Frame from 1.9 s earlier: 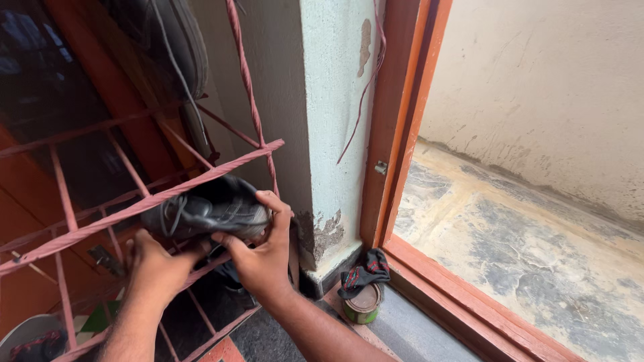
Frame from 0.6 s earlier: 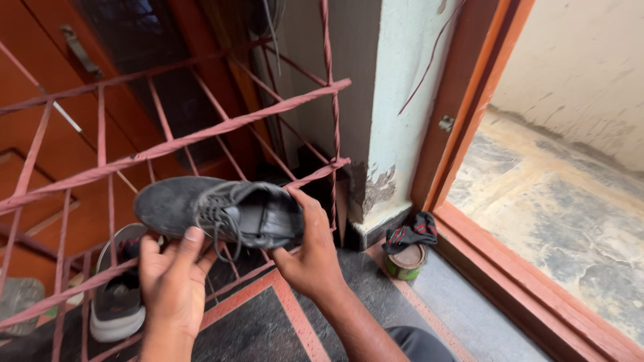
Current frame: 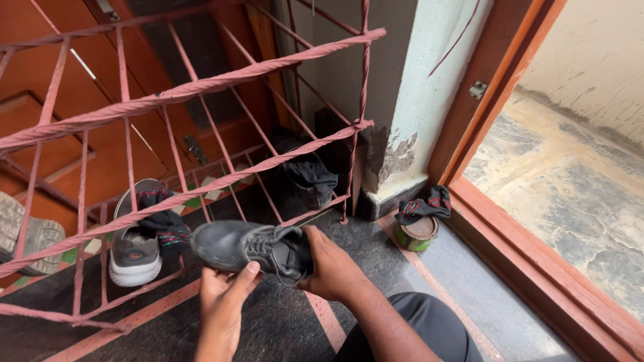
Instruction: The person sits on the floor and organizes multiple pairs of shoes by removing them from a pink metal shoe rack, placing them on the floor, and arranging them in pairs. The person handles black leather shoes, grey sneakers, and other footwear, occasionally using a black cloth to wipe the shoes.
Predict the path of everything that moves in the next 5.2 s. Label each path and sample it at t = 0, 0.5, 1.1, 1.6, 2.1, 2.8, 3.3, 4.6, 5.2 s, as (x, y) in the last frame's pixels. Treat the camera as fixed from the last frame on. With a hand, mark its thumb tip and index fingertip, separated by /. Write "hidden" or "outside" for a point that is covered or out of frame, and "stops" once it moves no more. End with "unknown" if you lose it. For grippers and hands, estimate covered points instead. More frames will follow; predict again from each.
black lace-up shoe: (254, 249) (266, 271) (295, 269) (306, 235) (305, 238) (321, 246) stops
black leather slip-on shoe: (300, 171) (300, 171) (300, 171) (300, 171) (300, 171) (300, 171) (300, 171) (300, 171) (318, 161)
plain black sock: (312, 171) (312, 171) (312, 171) (312, 171) (312, 171) (312, 171) (311, 176) (392, 197) (392, 197)
left hand: (254, 263)/(237, 247) (264, 281)/(253, 267) (293, 286)/(268, 263) (316, 279)/(293, 247) (302, 284)/(280, 248) (324, 235)/(305, 197) (324, 211)/(300, 175) (319, 207)/(309, 179) (320, 216)/(306, 179)
right hand: (296, 285)/(303, 227) (289, 324)/(310, 283) (324, 279)/(327, 265) (328, 253)/(337, 239) (324, 261)/(333, 241) (329, 199)/(330, 167) (333, 190)/(333, 182) (335, 202)/(334, 175) (330, 189)/(331, 176)

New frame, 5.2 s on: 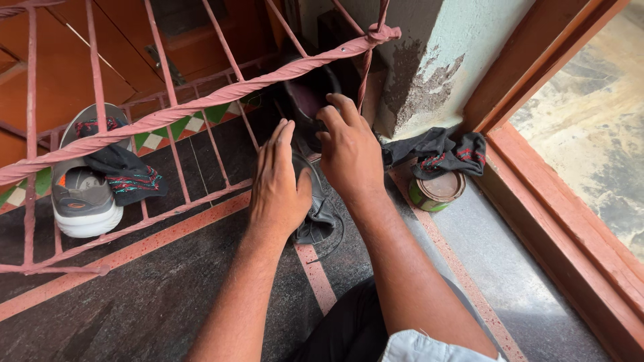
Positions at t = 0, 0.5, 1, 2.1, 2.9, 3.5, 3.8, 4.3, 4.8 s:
black lace-up shoe: (315, 209) (315, 209) (315, 209) (315, 209) (334, 192) (340, 162) stops
black leather slip-on shoe: (310, 96) (295, 89) (208, 180) (245, 193) (276, 190) (284, 177) (282, 175) (281, 169) (281, 169)
left hand: (307, 171)/(289, 120) (294, 175)/(264, 139) (209, 243)/(186, 230) (263, 261)/(230, 226) (276, 249)/(254, 213) (293, 241)/(267, 210) (297, 248)/(265, 214) (237, 260)/(214, 225) (118, 271)/(85, 227)
right hand: (322, 136)/(323, 118) (311, 169)/(306, 153) (236, 307)/(216, 295) (278, 285)/(277, 263) (360, 201)/(362, 186) (356, 202)/(364, 173) (364, 198)/(376, 173) (233, 247)/(231, 228) (150, 262)/(140, 239)

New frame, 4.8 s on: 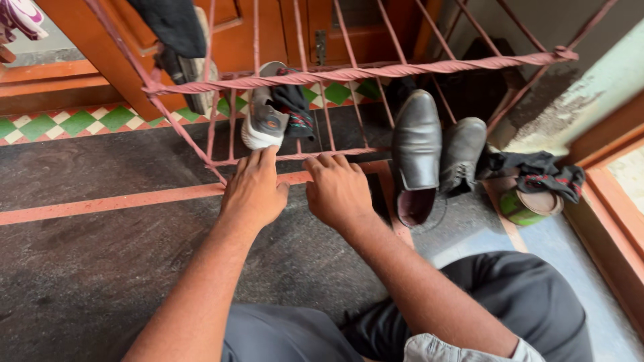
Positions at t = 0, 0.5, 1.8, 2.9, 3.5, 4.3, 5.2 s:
black sock with red and teal pattern: (294, 110) (287, 105) (347, 200) (450, 182) (568, 167) (556, 172) (556, 172)
left hand: (283, 187)/(272, 146) (288, 177)/(280, 137) (337, 194)/(346, 182) (476, 168)/(460, 155) (541, 209)/(546, 188) (410, 204)/(404, 179) (287, 169)/(267, 147)
right hand: (313, 186)/(310, 166) (291, 134)/(303, 108) (376, 225)/(385, 179) (472, 180)/(470, 168) (561, 168)/(613, 161) (442, 175)/(440, 162) (272, 146)/(279, 105)

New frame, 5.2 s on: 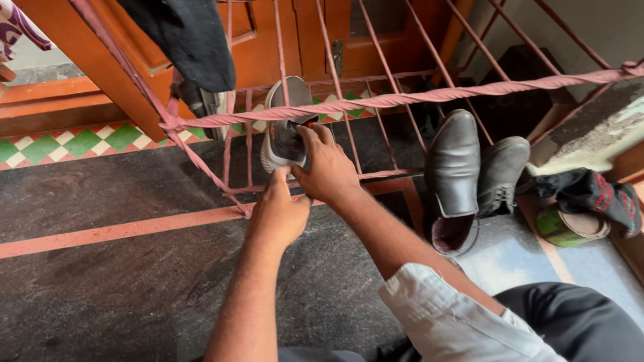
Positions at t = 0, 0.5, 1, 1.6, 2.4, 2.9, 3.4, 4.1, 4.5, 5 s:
grey sneaker with white sole: (287, 126) (292, 95) (257, 189) (259, 213) (220, 248) stops
dusty grey-black lace-up shoe: (209, 103) (209, 103) (209, 103) (209, 103) (209, 103) (209, 103) (198, 66) (219, 48) (240, 39) (244, 36)
left hand: (312, 197)/(289, 171) (277, 155)/(272, 169) (260, 242)/(251, 240) (263, 254)/(240, 254) (251, 214)/(234, 192) (236, 149)/(194, 93) (242, 142)/(191, 81) (244, 153)/(205, 92) (242, 154)/(205, 97) (247, 154)/(220, 101)
right hand: (294, 170)/(303, 127) (306, 173)/(306, 156) (285, 271)/(271, 252) (295, 297)/(263, 280) (283, 258)/(258, 231) (282, 134)/(276, 100) (232, 106)/(206, 50) (249, 45)/outside (270, 61)/(283, 9) (275, 70)/(295, 15)

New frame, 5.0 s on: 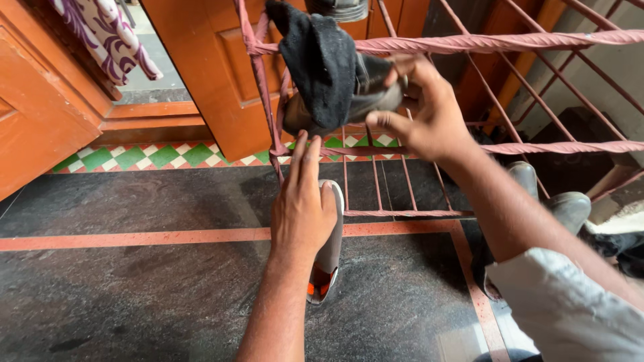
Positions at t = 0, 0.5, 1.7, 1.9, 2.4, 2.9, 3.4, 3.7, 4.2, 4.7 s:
dusty grey-black lace-up shoe: (347, 95) (350, 94) (360, 128) (369, 126) (366, 162) (371, 239) (349, 245) (349, 244) (341, 243) (341, 243)
left hand: (324, 184)/(311, 139) (341, 189)/(338, 140) (355, 196)/(341, 150) (342, 190)/(339, 160) (359, 230)/(344, 194) (365, 286)/(348, 258) (340, 282)/(327, 258) (343, 278)/(332, 258) (353, 215)/(347, 202) (307, 142)/(294, 93)
right hand: (365, 121)/(389, 82) (369, 119)/(390, 84) (365, 196)/(385, 171) (375, 212)/(388, 192) (393, 232)/(409, 197) (392, 284)/(393, 257) (375, 290)/(372, 255) (375, 285)/(376, 255) (390, 260)/(388, 240) (334, 150)/(337, 103)

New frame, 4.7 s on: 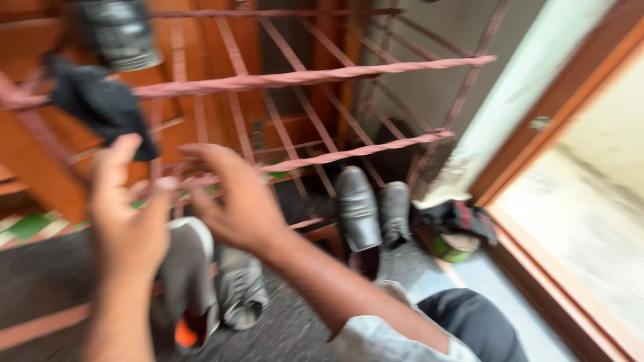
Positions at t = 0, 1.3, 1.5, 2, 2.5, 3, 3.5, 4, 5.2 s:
faded black sock: (104, 105) (362, 242) (368, 245) (383, 264) (471, 197) (472, 208) stops
scuffed black leather shoe: (113, 30) (113, 30) (113, 30) (113, 30) (113, 30) (113, 30) (113, 30) (113, 30) (173, 35)
left hand: (166, 183)/(144, 143) (358, 258)/(359, 218) (366, 266)/(372, 233) (396, 273)/(392, 262) (465, 262)/(449, 225) (437, 260)/(432, 232) (352, 233)/(347, 199) (204, 137)/(191, 92) (192, 100)/(137, 40)
right hand: (189, 186)/(186, 147) (366, 242)/(372, 226) (369, 259)/(381, 230) (401, 261)/(398, 246) (501, 228)/(519, 216) (446, 223)/(445, 214) (369, 218)/(366, 206) (245, 133)/(233, 89) (193, 87)/(184, 23)

